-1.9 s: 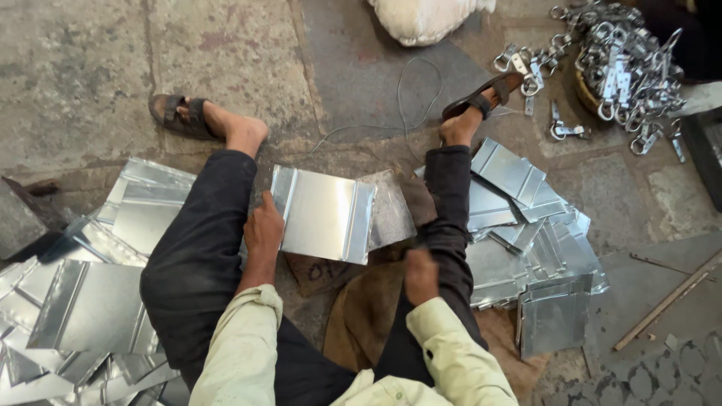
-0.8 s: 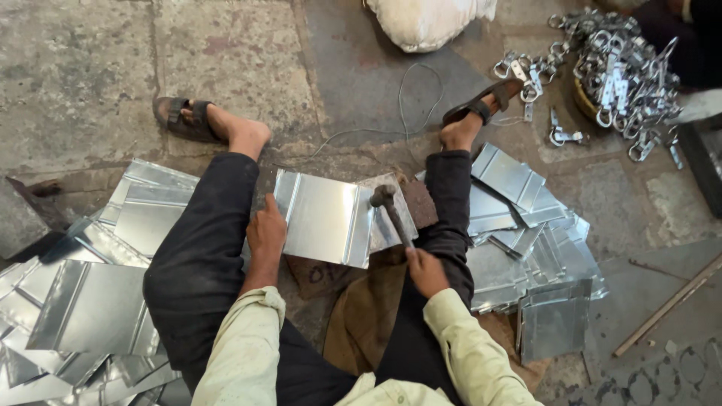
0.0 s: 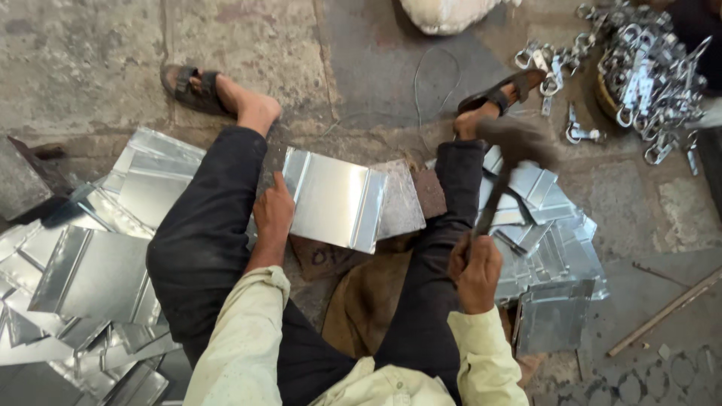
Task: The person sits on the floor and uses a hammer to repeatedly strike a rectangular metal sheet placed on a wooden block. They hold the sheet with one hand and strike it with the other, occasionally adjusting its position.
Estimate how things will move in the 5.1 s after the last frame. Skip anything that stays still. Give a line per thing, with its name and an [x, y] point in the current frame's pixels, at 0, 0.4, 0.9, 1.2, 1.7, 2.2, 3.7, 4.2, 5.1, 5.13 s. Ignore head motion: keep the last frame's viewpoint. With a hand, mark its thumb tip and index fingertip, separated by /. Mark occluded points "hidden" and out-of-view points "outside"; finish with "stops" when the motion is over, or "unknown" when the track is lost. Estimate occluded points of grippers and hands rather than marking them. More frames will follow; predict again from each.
hammer: [502, 180] [422, 192] [404, 213] [523, 196] [434, 198] [405, 222] [552, 259] [447, 235] [411, 233] [412, 228]
left hand: [281, 189]/[276, 176] [280, 191]/[274, 176] [279, 190]/[274, 180] [281, 189]/[272, 175] [280, 193]/[272, 183] [280, 195]/[271, 180] [276, 196]/[265, 184] stops
right hand: [482, 241]/[459, 256] [428, 230]/[424, 244] [410, 247]/[410, 255] [491, 260]/[469, 266] [441, 258]/[433, 275] [415, 263]/[412, 276] [500, 297]/[483, 296] [454, 297]/[439, 305] [421, 278]/[419, 297] [421, 277]/[419, 295]

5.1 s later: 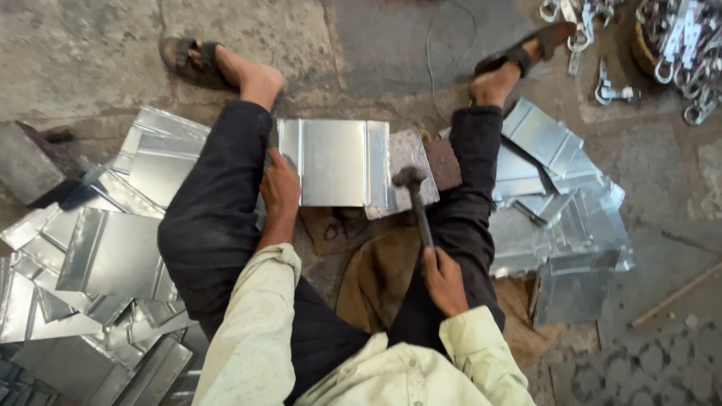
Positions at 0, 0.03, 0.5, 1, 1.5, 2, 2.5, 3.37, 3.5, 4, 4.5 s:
hammer: [419, 205] [419, 200] [445, 153] [408, 178] [418, 199] [408, 207] [440, 204] [446, 209] [442, 208] [438, 214] [437, 207]
rectangular ridged metal sheet: [333, 164] [330, 162] [339, 171] [337, 169] [336, 164] [335, 166] [335, 165] [562, 268] [562, 268] [562, 268] [370, 188]
left hand: [284, 165]/[269, 151] [283, 164]/[271, 151] [287, 162]/[281, 155] [285, 159]/[278, 153] [286, 156]/[274, 147] [288, 156]/[275, 149] [280, 176]/[277, 177] [480, 275]/[489, 250] [483, 258]/[491, 229] [436, 181]/[427, 134] [323, 185]/[313, 187]
right hand: [427, 250]/[426, 269] [428, 249]/[426, 267] [443, 205]/[433, 223] [421, 210]/[424, 222] [430, 246]/[427, 259] [429, 243]/[424, 258] [428, 240]/[431, 248] [428, 247]/[433, 251] [427, 248]/[432, 251] [424, 255]/[429, 259] [430, 246]/[432, 250]

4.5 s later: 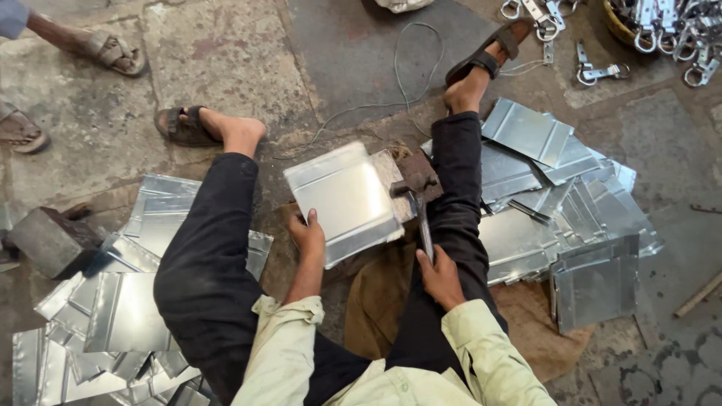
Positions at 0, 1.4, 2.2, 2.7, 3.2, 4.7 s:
hammer: [420, 211] [405, 216] [401, 227] [559, 279] [628, 238] [508, 247]
rectangular ridged metal sheet: [343, 204] [306, 194] [299, 191] [305, 196] [305, 200] [318, 206]
left hand: [314, 210]/[307, 213] [299, 186]/[266, 189] [298, 182]/[268, 186] [301, 189]/[270, 189] [302, 191]/[274, 194] [303, 201]/[281, 205]
right hand: [419, 250]/[424, 254] [419, 251]/[418, 266] [413, 262]/[417, 274] [479, 263]/[462, 250] [540, 272]/[502, 253] [462, 260]/[451, 239]

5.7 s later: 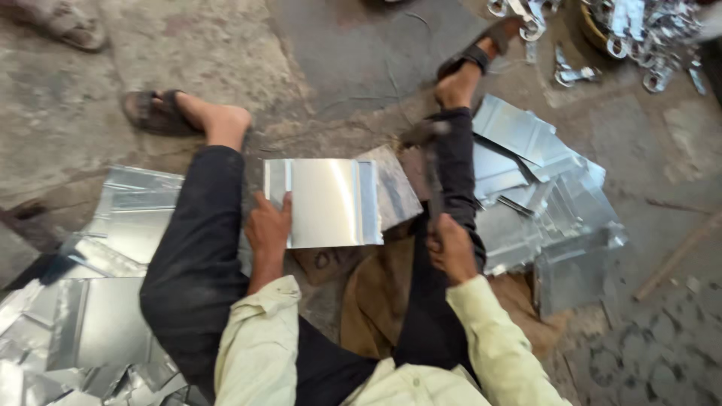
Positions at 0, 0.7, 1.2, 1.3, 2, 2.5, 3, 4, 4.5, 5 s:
hammer: [432, 167] [444, 141] [425, 166] [435, 180] [390, 206] [391, 198] [451, 207] [400, 195] [492, 233] [454, 203]
rectangular ridged metal sheet: [322, 203] [318, 196] [320, 199] [319, 200] [318, 199] [320, 200] [323, 194] [325, 174] [324, 197] [320, 188]
left hand: [290, 195]/[257, 194] [287, 190]/[260, 194] [289, 192]/[261, 193] [289, 192]/[262, 195] [287, 193]/[261, 199] [289, 192]/[261, 193] [289, 189]/[260, 188] [288, 169]/[259, 163] [292, 188]/[264, 190] [288, 182]/[260, 188]
right hand: [447, 215]/[433, 233] [451, 213]/[439, 231] [435, 222]/[431, 240] [430, 231]/[424, 246] [408, 242]/[409, 255] [407, 232]/[407, 236] [436, 254]/[428, 258] [442, 200]/[430, 210] [468, 268]/[446, 264] [459, 262]/[442, 270]

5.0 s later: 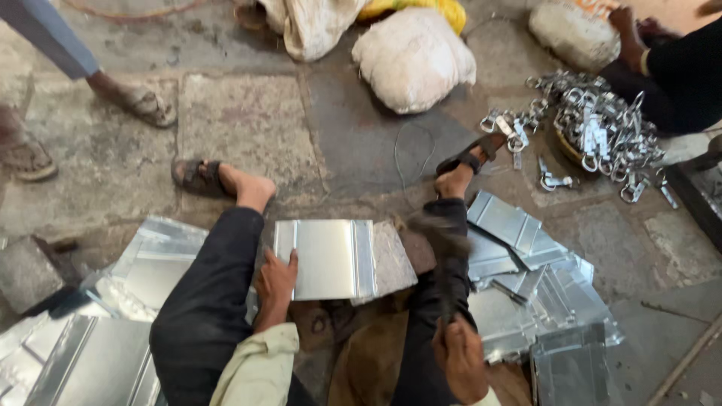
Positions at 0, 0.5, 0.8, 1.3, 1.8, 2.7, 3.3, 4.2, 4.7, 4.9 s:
hammer: [443, 268] [416, 260] [435, 281] [443, 280] [417, 261] [399, 270] [406, 273] [410, 282] [411, 266] [408, 275]
rectangular ridged metal sheet: [325, 259] [319, 253] [320, 255] [317, 254] [316, 253] [316, 253] [356, 258] [343, 245] [337, 238] [336, 238]
left hand: [297, 252]/[271, 257] [290, 250]/[264, 254] [292, 249]/[264, 251] [288, 248]/[261, 250] [287, 247]/[262, 251] [266, 252]/[265, 253] [350, 310]/[361, 297] [333, 255]/[307, 248] [330, 247]/[302, 243] [330, 246]/[302, 244]
right hand: [451, 324]/[436, 335] [428, 316]/[425, 333] [431, 332]/[423, 337] [436, 327]/[426, 338] [414, 303]/[408, 316] [413, 305]/[409, 324] [417, 306]/[410, 325] [414, 306]/[415, 298] [412, 292]/[420, 265] [409, 294]/[414, 270]

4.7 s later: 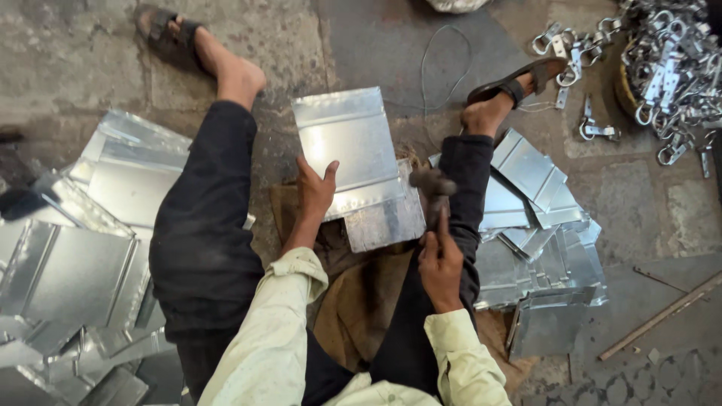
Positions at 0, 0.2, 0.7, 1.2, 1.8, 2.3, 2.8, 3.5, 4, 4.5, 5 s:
hammer: [432, 208] [427, 217] [417, 210] [399, 217] [412, 212] [435, 208] [391, 207] [416, 201] [371, 219] [391, 206] [438, 230]
rectangular ridged metal sheet: [346, 152] [345, 153] [347, 152] [350, 150] [349, 151] [360, 145] [361, 142] [357, 141] [360, 140] [358, 136] [339, 149]
left hand: [337, 161]/[304, 151] [337, 161]/[303, 151] [337, 158]/[300, 148] [340, 158]/[307, 150] [339, 160]/[308, 153] [349, 159]/[317, 150] [348, 153]/[317, 146] [345, 150]/[308, 141] [341, 149]/[319, 146] [334, 146]/[317, 140] [318, 161]/[295, 162]
right hand: [427, 236]/[443, 209] [423, 236]/[436, 213] [417, 234]/[425, 211] [408, 237]/[414, 216] [416, 234]/[426, 210] [426, 244]/[437, 221] [398, 232]/[404, 209] [412, 232]/[420, 211] [385, 239]/[391, 218] [395, 239]/[402, 220] [441, 251]/[438, 236]

